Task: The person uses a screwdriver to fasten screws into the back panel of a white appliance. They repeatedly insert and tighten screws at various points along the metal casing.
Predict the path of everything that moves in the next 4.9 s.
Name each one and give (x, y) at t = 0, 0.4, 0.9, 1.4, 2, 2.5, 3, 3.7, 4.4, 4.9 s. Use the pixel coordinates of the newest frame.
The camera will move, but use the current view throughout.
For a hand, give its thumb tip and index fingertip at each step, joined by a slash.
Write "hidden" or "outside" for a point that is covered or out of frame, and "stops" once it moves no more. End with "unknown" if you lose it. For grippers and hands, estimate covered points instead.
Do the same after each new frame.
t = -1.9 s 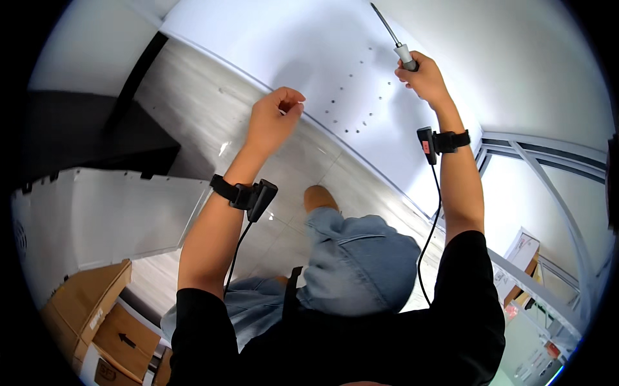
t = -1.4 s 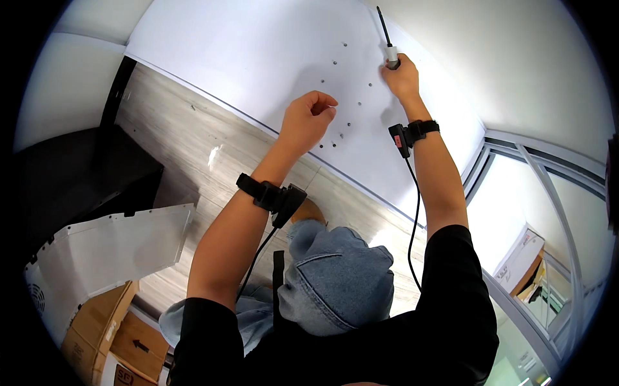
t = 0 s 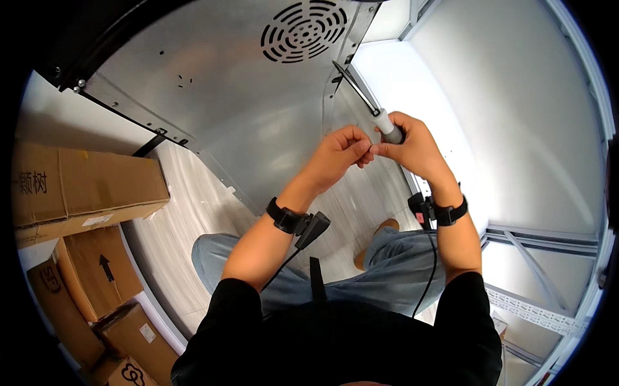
gray-handled screwdriver: (380, 118) (396, 130) (392, 155) (393, 161) (386, 124) (387, 115) (388, 111) stops
small metal screw: hidden hidden (345, 97) (343, 104) (347, 56) (346, 41) stops
left hand: (365, 140)/(369, 147) (360, 123)/(365, 128) (337, 94)/(348, 97) (338, 101)/(348, 104) (341, 59)/(351, 62) (343, 48)/(352, 49) (345, 50)/(355, 50) (351, 55)/(362, 57) (357, 59)/(368, 64) (359, 60)/(366, 65)
right hand: (374, 150)/(381, 132) (390, 163)/(394, 142) (402, 187)/(408, 163) (404, 192)/(409, 168) (394, 169)/(405, 146) (393, 162)/(406, 141) (393, 158)/(408, 135) (393, 164)/(419, 147) (393, 163)/(418, 142) (392, 161)/(423, 138)

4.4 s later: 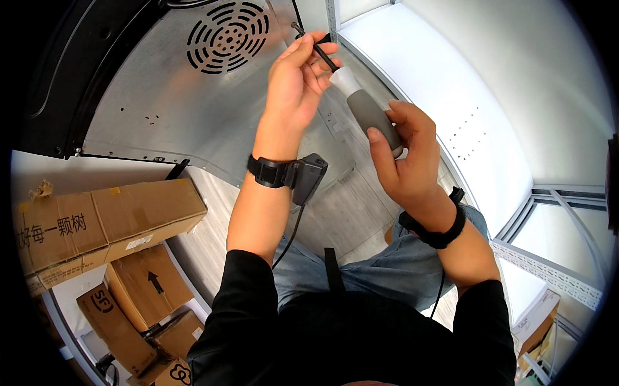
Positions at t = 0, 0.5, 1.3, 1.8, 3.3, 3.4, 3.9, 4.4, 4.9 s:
gray-handled screwdriver: (346, 81) (347, 80) (345, 79) (346, 83) (358, 44) (356, 44) (354, 36) (359, 33) (353, 35)
left hand: (306, 38)/(322, 38) (310, 38)/(321, 40) (306, 36)/(321, 38) (297, 33)/(313, 32) outside outside outside outside outside
right hand: (370, 134)/(391, 103) (368, 133)/(394, 97) (377, 124)/(396, 94) (361, 127)/(378, 98) (386, 103)/(402, 75) (384, 100)/(402, 73) (390, 90)/(415, 56) (402, 96)/(431, 59) (388, 105)/(423, 75)

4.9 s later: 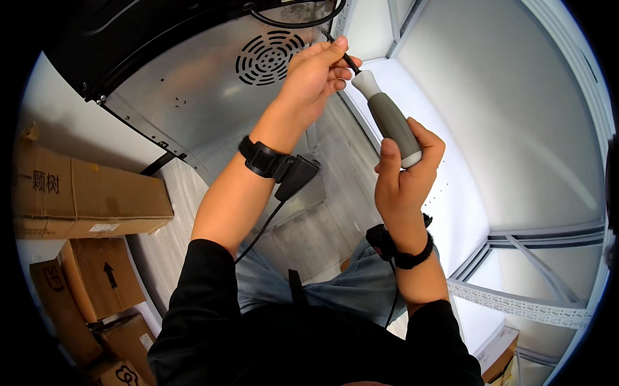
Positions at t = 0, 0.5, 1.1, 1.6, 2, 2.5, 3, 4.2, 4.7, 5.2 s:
gray-handled screwdriver: (367, 86) (366, 90) (360, 95) (345, 116) (177, 189) (148, 191) (149, 188) (150, 187) (144, 194) (145, 193)
left hand: (341, 44)/(350, 49) (341, 43)/(345, 52) (338, 43)/(342, 38) (309, 62)/(322, 56) (153, 123)/(175, 101) (136, 126)/(155, 102) (134, 127)/(155, 109) (138, 124)/(148, 125) (136, 125)/(144, 126) (135, 124)/(157, 101)
right hand: (380, 141)/(409, 124) (372, 136)/(396, 118) (361, 142)/(385, 119) (356, 167)/(378, 137) (215, 242)/(190, 234) (175, 241)/(158, 234) (172, 239)/(155, 223) (175, 250)/(155, 232) (171, 251)/(157, 222) (176, 246)/(163, 223)

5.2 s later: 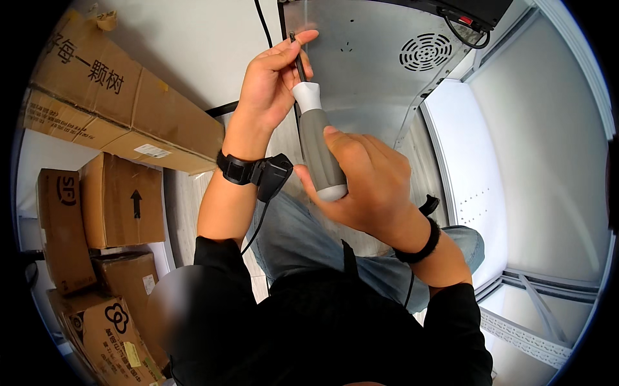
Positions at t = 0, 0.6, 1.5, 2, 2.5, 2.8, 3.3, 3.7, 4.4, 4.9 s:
gray-handled screwdriver: (309, 103) (393, 119) (471, 169) (464, 178) (454, 160) (435, 142) (421, 148) (388, 136) (308, 121) (303, 122)
small metal screw: hidden hidden hidden hidden (436, 132) (405, 119) (377, 132) (334, 101) (292, 60) (292, 62)
left hand: (293, 42)/(315, 35) (355, 76)/(360, 78) (439, 148)/(438, 145) (448, 142)/(446, 138) (435, 131)/(436, 133) (400, 117)/(404, 118) (371, 127)/(376, 128) (328, 100)/(337, 101) (288, 65)/(300, 65) (292, 70)/(306, 67)
right hand: (308, 172)/(331, 138) (414, 161)/(424, 134) (476, 178)/(472, 179) (468, 187)/(464, 187) (459, 169)/(458, 165) (444, 148)/(440, 141) (435, 152)/(430, 142) (409, 163)/(415, 141) (310, 166)/(326, 142) (300, 167)/(320, 141)

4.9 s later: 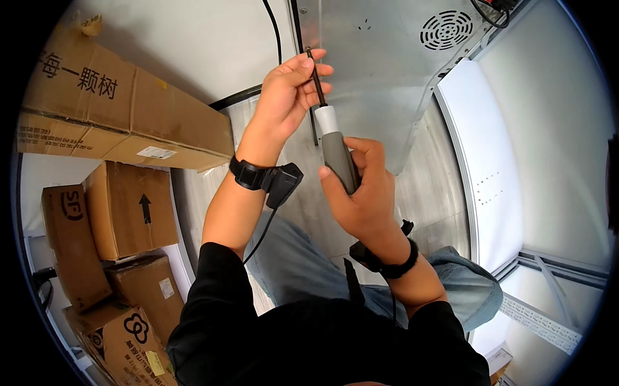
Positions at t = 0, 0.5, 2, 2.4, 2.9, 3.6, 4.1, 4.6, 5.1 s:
gray-handled screwdriver: (327, 121) (327, 122) (328, 116) (320, 119) (328, 117) (376, 146) (503, 174) (495, 199) (494, 209)
left hand: (308, 59)/(324, 55) (313, 58)/(322, 60) (318, 62)/(327, 67) (313, 63)/(322, 60) (306, 50)/(331, 52) (341, 78)/(360, 80) (475, 145)/(476, 149) (499, 172)/(496, 174) (494, 177)/(493, 172)
right hand: (325, 174)/(348, 143) (322, 179)/(348, 140) (322, 173)/(353, 142) (317, 178)/(330, 162) (333, 164)/(334, 144) (400, 183)/(387, 166) (519, 185)/(514, 176) (496, 210)/(496, 204) (493, 216)/(491, 213)

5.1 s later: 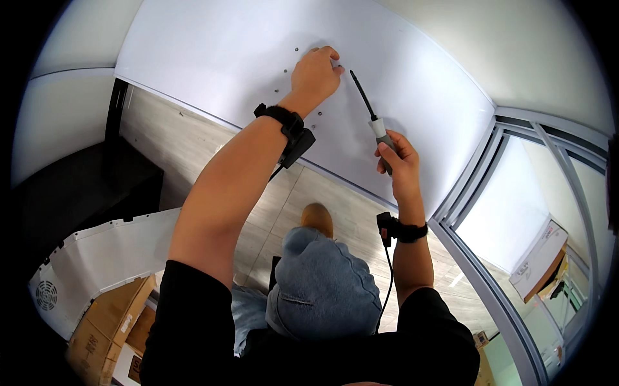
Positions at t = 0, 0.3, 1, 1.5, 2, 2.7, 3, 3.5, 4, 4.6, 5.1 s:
gray-handled screwdriver: (378, 126) (373, 127) (206, 179) (161, 228) (133, 249) (100, 279) (106, 280) (105, 280) (95, 287) stops
small metal screw: (339, 65) (339, 71) (151, 183) (133, 247) (114, 261) (88, 261) (90, 254) (82, 235) (67, 231) (66, 234) (65, 240)
left hand: (339, 69)/(333, 60) (336, 67)/(334, 65) (147, 187)/(150, 182) (131, 250)/(133, 246) (112, 263)/(114, 260) (89, 263)/(87, 258) (89, 255)/(89, 252) (82, 240)/(86, 235) (75, 240)/(73, 227) (77, 242)/(78, 230) (76, 246)/(78, 241)
right hand: (382, 145)/(381, 134) (378, 146)/(377, 135) (217, 181)/(215, 170) (159, 227)/(165, 220) (129, 251)/(136, 241) (103, 290)/(104, 272) (120, 301)/(110, 279) (136, 305)/(114, 292) (125, 304)/(105, 300) (123, 305)/(101, 294) (121, 308)/(101, 296)

